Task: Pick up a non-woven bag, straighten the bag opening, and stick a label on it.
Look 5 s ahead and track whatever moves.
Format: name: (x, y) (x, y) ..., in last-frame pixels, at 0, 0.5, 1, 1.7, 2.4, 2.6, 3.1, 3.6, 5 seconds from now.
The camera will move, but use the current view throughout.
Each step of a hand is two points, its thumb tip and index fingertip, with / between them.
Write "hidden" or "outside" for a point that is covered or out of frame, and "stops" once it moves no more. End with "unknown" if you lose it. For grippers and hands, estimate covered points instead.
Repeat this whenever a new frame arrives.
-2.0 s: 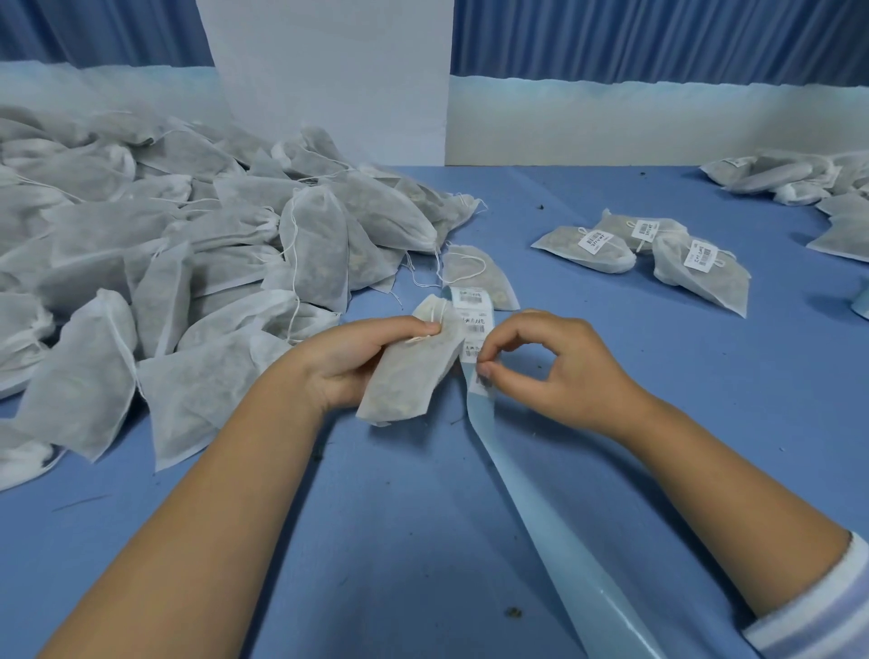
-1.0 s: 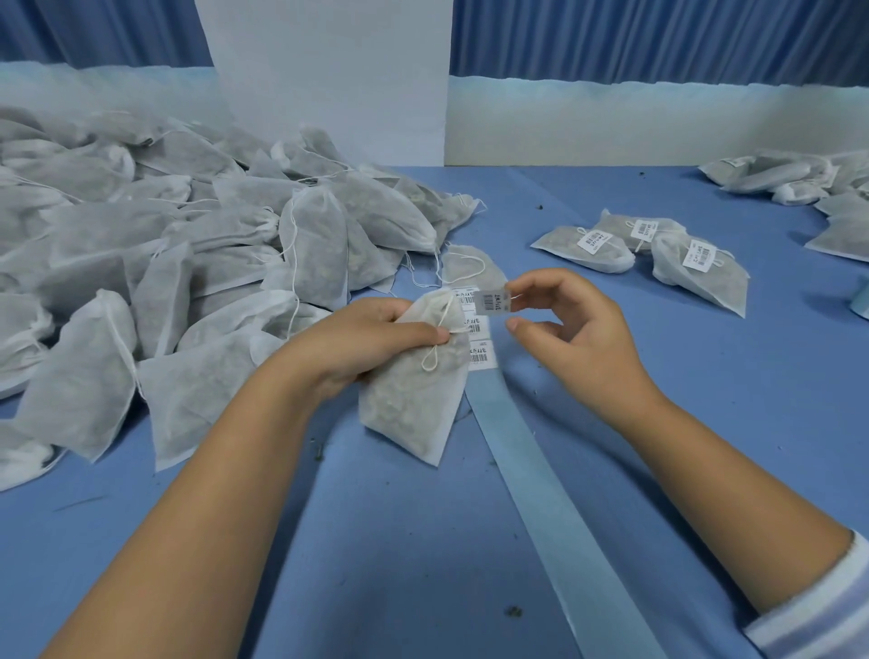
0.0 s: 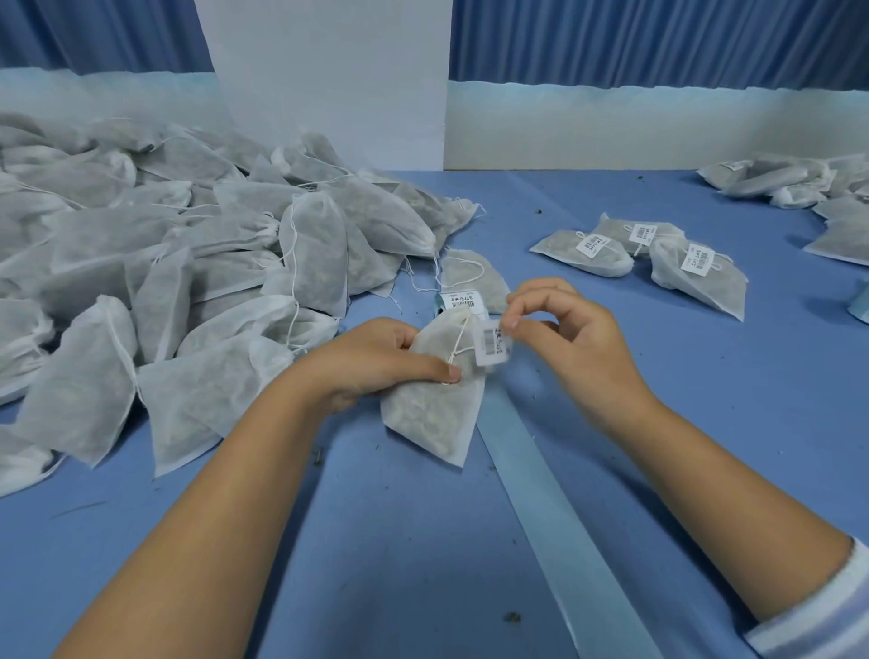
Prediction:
white non-woven drawstring bag: (437, 390) (452, 417) (458, 404) (475, 360) (626, 227) stops
white barcode label: (490, 341) (478, 373) (470, 362) (474, 324) (631, 224) stops
white non-woven drawstring bag: (315, 253) (315, 253) (315, 253) (315, 253) (315, 253) (315, 253) (352, 252) (464, 353) (433, 366)
left hand: (459, 377)/(446, 378) (479, 411)/(479, 390) (471, 334)/(478, 367) (458, 298)/(468, 332) (362, 304)/(367, 315) (343, 297)/(301, 263) (371, 294)/(359, 296) (433, 340)/(445, 324) (473, 340)/(483, 347)
right hand: (500, 325)/(505, 327) (476, 354)/(480, 348) (471, 355)/(477, 294) (481, 326)/(481, 296) (499, 320)/(496, 277) (498, 331)/(485, 305) (502, 328)/(491, 319) (480, 340)/(476, 326) (473, 352)/(463, 326)

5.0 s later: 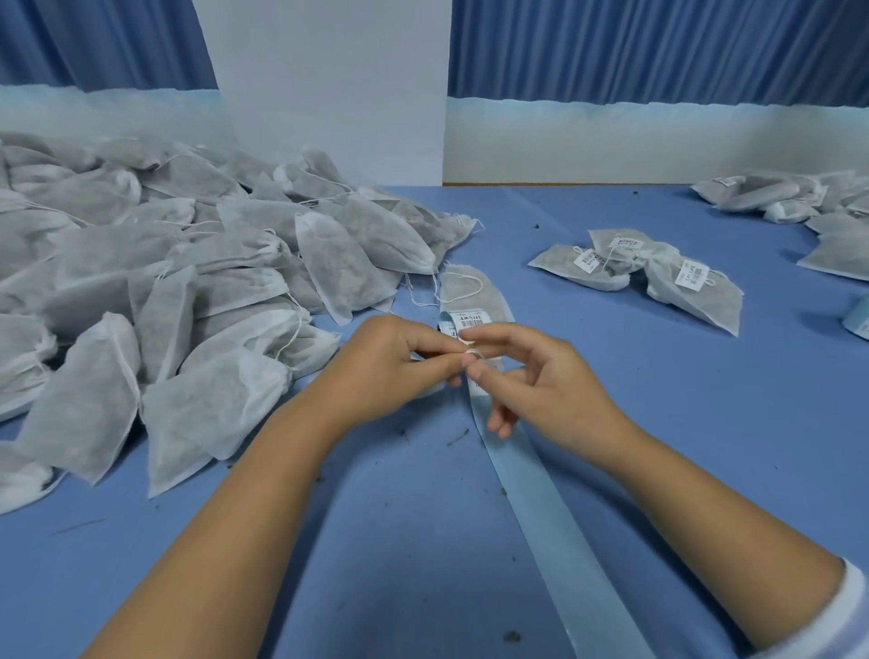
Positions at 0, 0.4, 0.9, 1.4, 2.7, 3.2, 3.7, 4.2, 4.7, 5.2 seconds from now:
white non-woven drawstring bag: (432, 385) (417, 405) (401, 413) (413, 417) (414, 414) (418, 409) (397, 426) (393, 437) (391, 427) (398, 422)
left hand: (471, 356)/(482, 362) (476, 368)/(485, 365) (461, 372)/(467, 370) (474, 369)/(484, 384) (473, 360)/(488, 379) (463, 349)/(480, 364) (460, 352)/(471, 363) (464, 360)/(471, 367) (455, 350)/(468, 370) (466, 351)/(480, 366)
right hand: (471, 367)/(462, 342) (491, 338)/(493, 335) (481, 364)/(469, 360) (488, 347)/(472, 324) (483, 369)/(478, 347) (479, 361)/(475, 367) (469, 368)/(497, 350) (474, 367)/(470, 373) (481, 367)/(480, 361) (462, 373)/(470, 360)

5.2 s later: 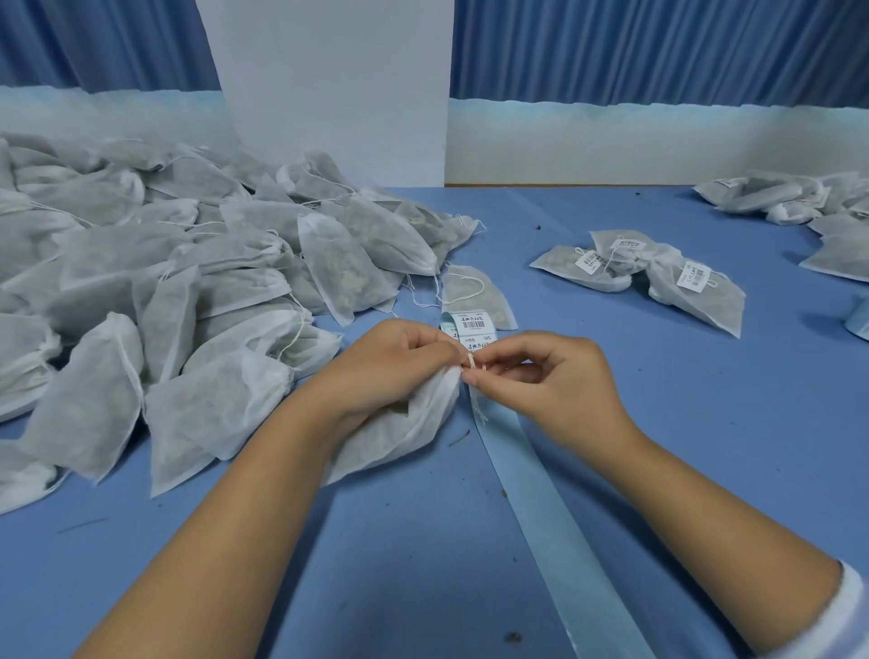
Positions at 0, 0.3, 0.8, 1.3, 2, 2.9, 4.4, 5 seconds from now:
white non-woven drawstring bag: (399, 423) (395, 434) (392, 437) (399, 448) (397, 444) (382, 434) (422, 371) (415, 381)
left hand: (468, 353)/(481, 367) (459, 344)/(477, 364) (462, 358)/(476, 379) (469, 339)/(466, 350) (451, 325)/(452, 335) (428, 350)/(402, 366) (426, 334)/(427, 343) (424, 349)/(436, 357)
right hand: (464, 374)/(471, 361) (474, 362)/(472, 359) (486, 343)/(487, 342) (515, 321)/(513, 325) (496, 324)/(498, 331) (514, 319)/(515, 324) (485, 382)/(474, 366) (478, 408)/(467, 385)

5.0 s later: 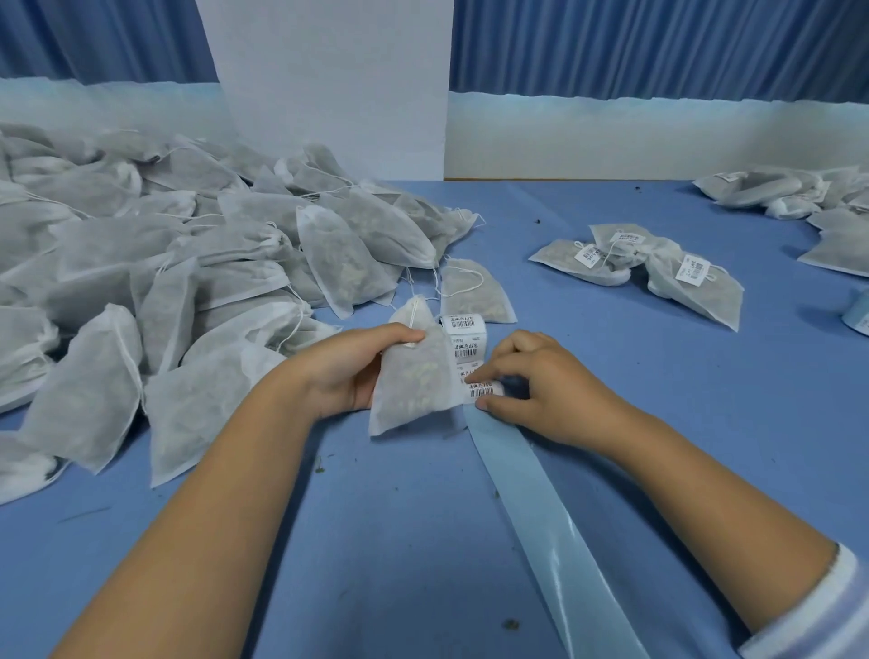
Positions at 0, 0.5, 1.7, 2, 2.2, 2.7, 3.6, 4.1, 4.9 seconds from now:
white non-woven drawstring bag: (414, 374) (416, 372) (415, 374) (415, 378) (411, 378) (449, 417) (435, 405) (442, 416) (462, 386)
white barcode label: (481, 391) (480, 374) (468, 384) (468, 385) (489, 361) (499, 265) (477, 360) (471, 371) (477, 343)
label roll with blue backing strip: (493, 428) (493, 420) (480, 421) (480, 421) (485, 408) stops
left hand: (424, 341)/(435, 349) (429, 345)/(443, 357) (445, 354)/(450, 353) (439, 353)/(442, 362) (432, 354)/(431, 362) (485, 384)/(472, 387) (467, 383)/(446, 384) (485, 364)/(474, 383) (471, 315)/(476, 348)
right hand: (477, 400)/(466, 377) (476, 384)/(468, 365) (478, 381)/(477, 373) (479, 384)/(481, 382) (498, 378)/(499, 373) (479, 345)/(494, 286) (487, 354)/(486, 361) (472, 366)/(482, 355) (474, 349)/(481, 311)

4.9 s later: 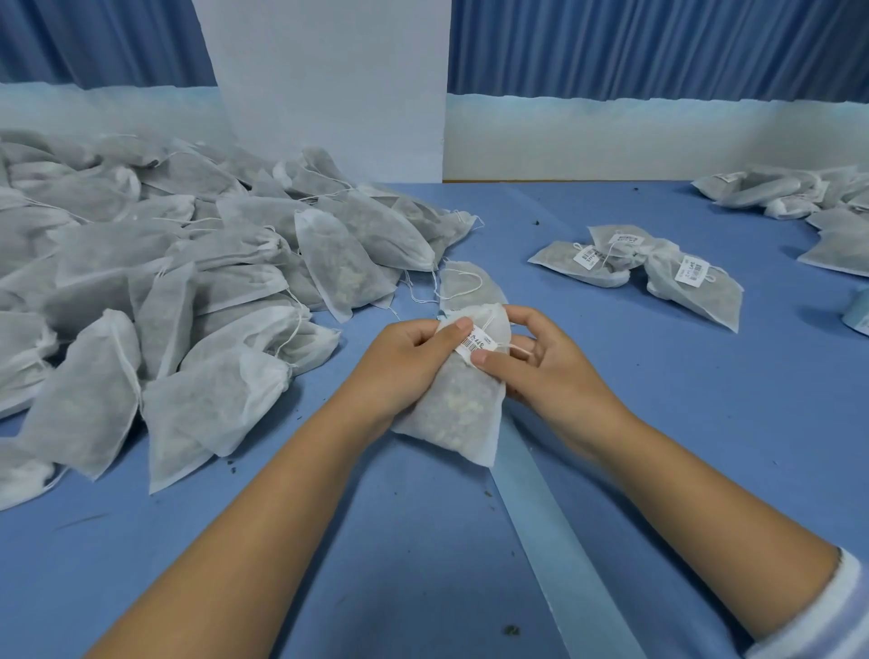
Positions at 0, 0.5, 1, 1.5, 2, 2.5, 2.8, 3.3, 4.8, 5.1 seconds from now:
white non-woven drawstring bag: (460, 390) (453, 335) (641, 223) stops
white barcode label: (475, 347) (439, 297) hidden hidden hidden hidden hidden hidden hidden hidden
white non-woven drawstring bag: (243, 330) (243, 330) (243, 330) (206, 355) (396, 358) (423, 366) (419, 343) (399, 389) (392, 408) (395, 409)
left hand: (469, 319)/(474, 351) (386, 277)/(420, 327) (375, 304)/(374, 315) (304, 326)/(312, 307) (443, 329)/(454, 303) (466, 362)/(467, 333) (421, 330)/(452, 321) (456, 350)/(456, 365) (463, 347)/(469, 370) (465, 351)/(470, 367)
right hand: (472, 352)/(479, 314) (482, 343)/(487, 339) (496, 339)/(482, 315) (464, 378)/(441, 375) (456, 370)/(451, 340) (473, 351)/(479, 345) (465, 367)/(462, 363) (478, 356)/(481, 364) (459, 375)/(452, 368) (464, 370)/(465, 369)

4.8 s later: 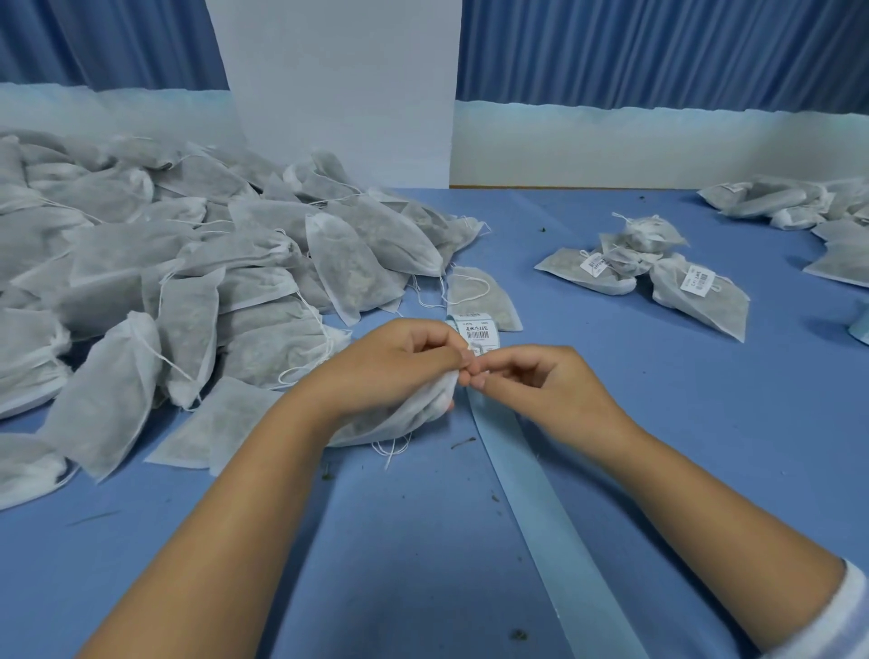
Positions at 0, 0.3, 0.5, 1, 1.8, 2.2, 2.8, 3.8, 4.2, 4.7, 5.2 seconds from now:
white non-woven drawstring bag: (403, 412) (406, 412) (406, 412) (404, 411) (397, 410) (400, 412) (402, 415) (395, 423) (393, 426) (389, 429) (406, 437)
left hand: (473, 352)/(478, 375) (475, 356)/(479, 372) (472, 356)/(483, 368) (470, 356)/(470, 370) (459, 352)/(462, 363) (465, 360)/(472, 370) (471, 359)/(472, 376) (490, 377)/(484, 380) (480, 374)/(470, 387) (485, 369)/(467, 383) (507, 355)/(499, 373)
right hand: (468, 380)/(461, 373) (473, 375)/(474, 374) (485, 377)/(487, 381) (476, 373)/(512, 367) (476, 368)/(469, 376) (479, 384)/(466, 380) (479, 374)/(484, 350) (487, 354)/(481, 348) (497, 342)/(493, 343) (498, 336)/(497, 336) (518, 321)/(513, 324)

